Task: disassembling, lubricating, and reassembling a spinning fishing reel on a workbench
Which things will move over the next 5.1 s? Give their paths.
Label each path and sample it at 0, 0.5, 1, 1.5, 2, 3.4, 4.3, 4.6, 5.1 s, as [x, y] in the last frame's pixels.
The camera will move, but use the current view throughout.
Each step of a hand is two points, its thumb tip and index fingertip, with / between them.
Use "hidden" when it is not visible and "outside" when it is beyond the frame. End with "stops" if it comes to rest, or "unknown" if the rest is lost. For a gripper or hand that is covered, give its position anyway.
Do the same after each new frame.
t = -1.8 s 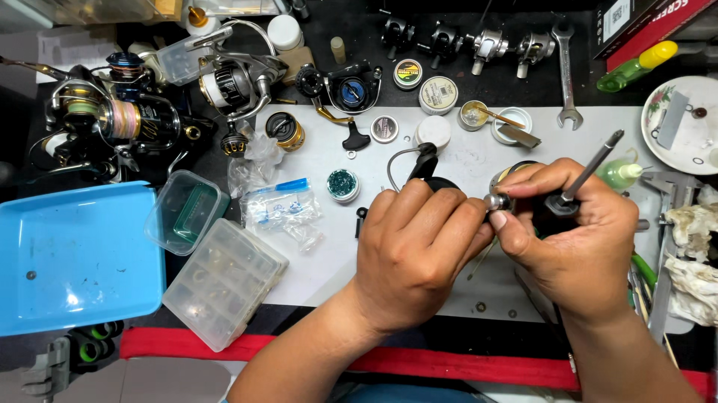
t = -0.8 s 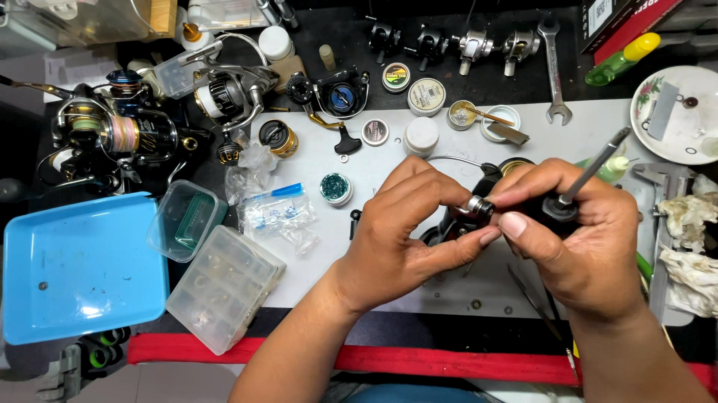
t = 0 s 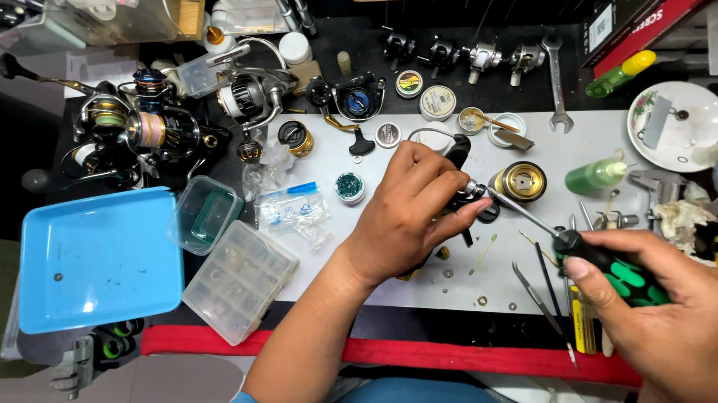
large green and black screwdriver: [574, 245] [573, 262] [551, 258] [563, 260] [559, 275] [581, 250] [588, 256] [588, 259] [592, 269]
black reel rotor with wire bail: [457, 176] [462, 180] [458, 175] [462, 175] [469, 181] [467, 179] [472, 180] [473, 181] [478, 182]
left hand: [487, 203]/[463, 191] [490, 211]/[467, 194] [484, 211]/[464, 189] [490, 213]/[471, 195] [491, 220]/[475, 207] [498, 217]/[476, 194] [502, 218]/[482, 198] [503, 222]/[482, 200] [509, 231]/[488, 203]
right hand: [575, 260]/[586, 235] [571, 271]/[579, 254] [561, 249]/[531, 289] [551, 268]/[570, 255] [563, 264]/[551, 317] [576, 260]/[596, 238] [579, 269]/[592, 243] [575, 273]/[598, 238] [587, 275]/[617, 261]

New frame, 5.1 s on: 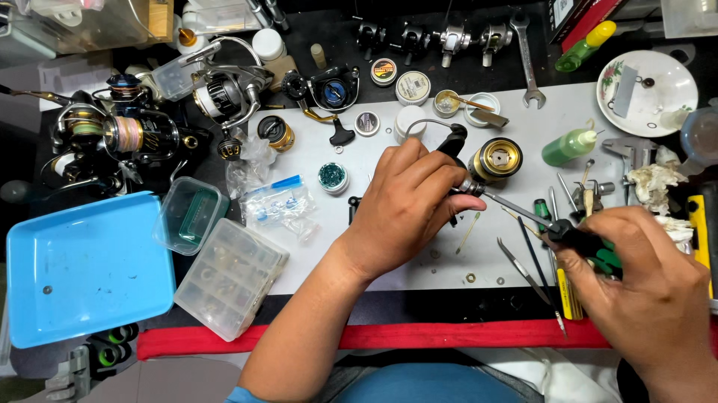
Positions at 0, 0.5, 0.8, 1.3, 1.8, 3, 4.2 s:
large green and black screwdriver: [564, 234] [587, 245] [561, 259] [524, 236] stops
black reel rotor with wire bail: [451, 160] [467, 176] [488, 199] [436, 170] [428, 155] [438, 163] [439, 167]
left hand: [484, 205]/[462, 180] [496, 220]/[475, 194] [529, 238]/[504, 219] [466, 168]/[449, 163] [443, 159]/[440, 157] [429, 172]/[442, 172] [432, 169]/[443, 171]
right hand: [565, 244]/[592, 228] [594, 256]/[596, 246] [549, 268]/[563, 269] [525, 226]/[536, 202] [449, 184]/[444, 145] [450, 170]/[452, 151] [458, 168]/[463, 151]

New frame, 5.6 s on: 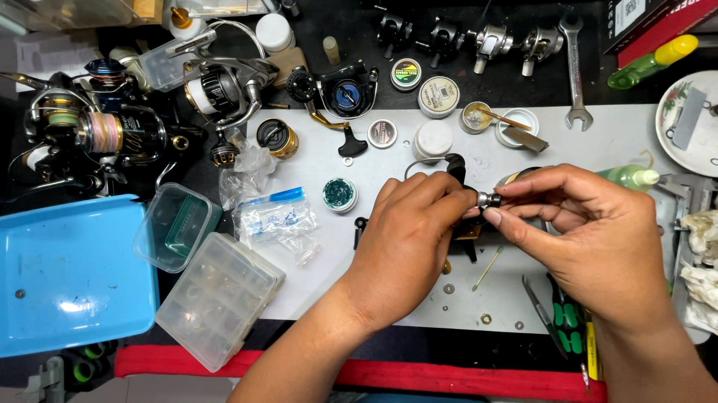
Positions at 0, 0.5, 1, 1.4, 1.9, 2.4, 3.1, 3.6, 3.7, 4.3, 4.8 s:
large green and black screwdriver: [561, 300] [561, 300] [561, 300] [561, 300] [561, 300] [561, 300] [561, 300] [561, 300] [588, 300] [641, 321] [583, 273]
black reel rotor with wire bail: [460, 201] [460, 198] [456, 194] [456, 190] [448, 183] [444, 181] [464, 202] [522, 229] [526, 231] [463, 191] [435, 168]
left hand: [455, 216]/[474, 205] [462, 218]/[475, 207] [461, 215]/[473, 204] [473, 211]/[473, 205] [487, 222]/[465, 212] [489, 216]/[460, 213] [500, 226]/[474, 212] [540, 267]/[521, 249] [545, 270]/[525, 250] [491, 218]/[467, 202] [465, 198]/[445, 180]
right hand: [489, 219]/[504, 191] [491, 220]/[507, 192] [497, 212]/[505, 187] [495, 213]/[501, 190] [494, 220]/[501, 198] [498, 209]/[500, 205] [567, 229]/[561, 203] [550, 307]/[576, 286] [547, 300]/[572, 285] [620, 311]/[635, 276] [577, 271]/[601, 233]

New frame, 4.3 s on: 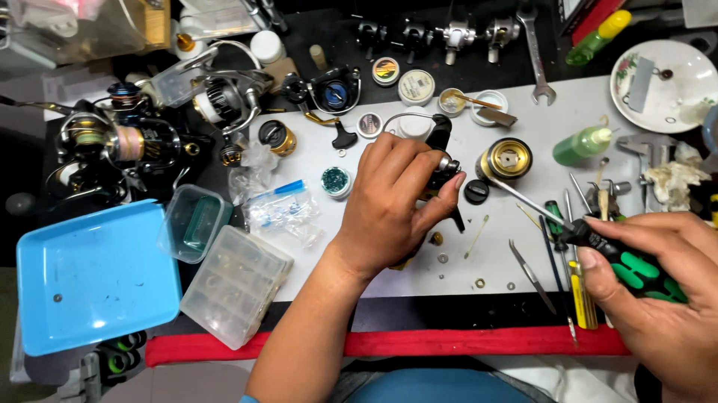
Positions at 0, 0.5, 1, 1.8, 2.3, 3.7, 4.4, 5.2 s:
large green and black screwdriver: [583, 236] [542, 202] [537, 205] [546, 218] [545, 230] [548, 238] [544, 249] [555, 264]
black reel rotor with wire bail: [435, 154] [411, 140] [416, 140] [430, 150] [434, 152] [443, 156] [448, 159] [453, 164]
left hand: [461, 174]/[440, 164] [439, 162]/[421, 148] [447, 168]/[429, 154] [460, 178]/[443, 166] [464, 183]/[444, 173] [472, 194]/[451, 182] [478, 199]/[456, 183] [478, 210]/[464, 188]
right hand: [586, 249]/[595, 217] [544, 217]/[559, 181] [550, 212]/[553, 180] [532, 233]/[558, 211] [517, 255]/[559, 207] [554, 246]/[544, 225] [553, 254]/[532, 230] [552, 279]/[574, 259]

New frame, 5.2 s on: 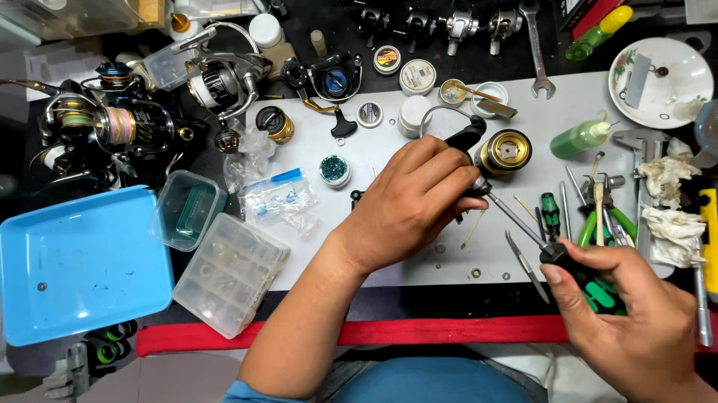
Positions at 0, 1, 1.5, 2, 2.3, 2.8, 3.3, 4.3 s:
large green and black screwdriver: [556, 256] [562, 252] [552, 214] [557, 212] [559, 211] [560, 210] [561, 220] [554, 257]
black reel rotor with wire bail: [462, 153] [470, 157] [474, 180] [477, 180] [478, 180] [478, 180] [453, 148] [465, 155]
left hand: [487, 200]/[473, 178] [491, 202]/[474, 178] [483, 222]/[477, 197] [486, 222]/[481, 200] [486, 223]/[483, 200] [489, 222]/[485, 199] [475, 182]/[458, 159] [492, 198]/[474, 178]
right hand: [553, 271]/[575, 251] [566, 271]/[570, 255] [494, 219]/[510, 199] [492, 219]/[512, 204] [492, 219]/[511, 204] [492, 215]/[508, 206] [549, 226]/[554, 189] [547, 265]/[561, 234]

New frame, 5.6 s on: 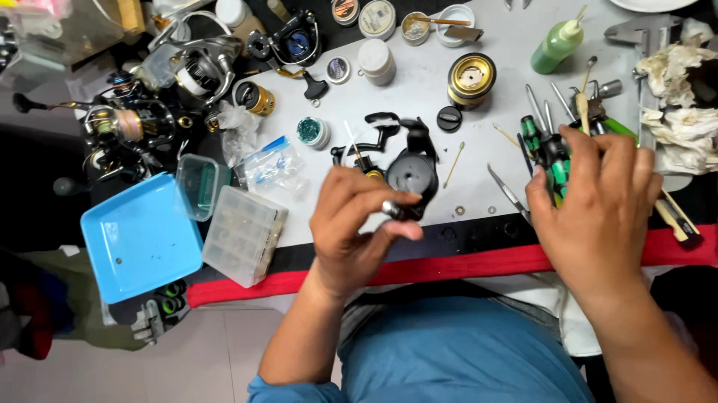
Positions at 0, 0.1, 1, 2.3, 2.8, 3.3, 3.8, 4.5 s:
large green and black screwdriver: [554, 149] [548, 151] [548, 151] hidden [522, 171] [546, 188] [501, 249] [492, 251]
black reel rotor with wire bail: [412, 175] [416, 206] [419, 326] [357, 305] [351, 202] [344, 199] [361, 190] [377, 197]
left hand: [422, 228]/[409, 199] [430, 259]/[420, 233] outside [339, 313]/[369, 283] [380, 212]/[370, 196] [371, 205]/[363, 194] [391, 188]/[374, 183] [406, 196]/[390, 182]
right hand: [545, 173]/[567, 134] [535, 175]/[567, 135] [431, 336]/[418, 293] [531, 189]/[552, 162] [515, 182]/[544, 171] [529, 190]/[553, 181] [496, 270]/[487, 223] [486, 272]/[477, 239]

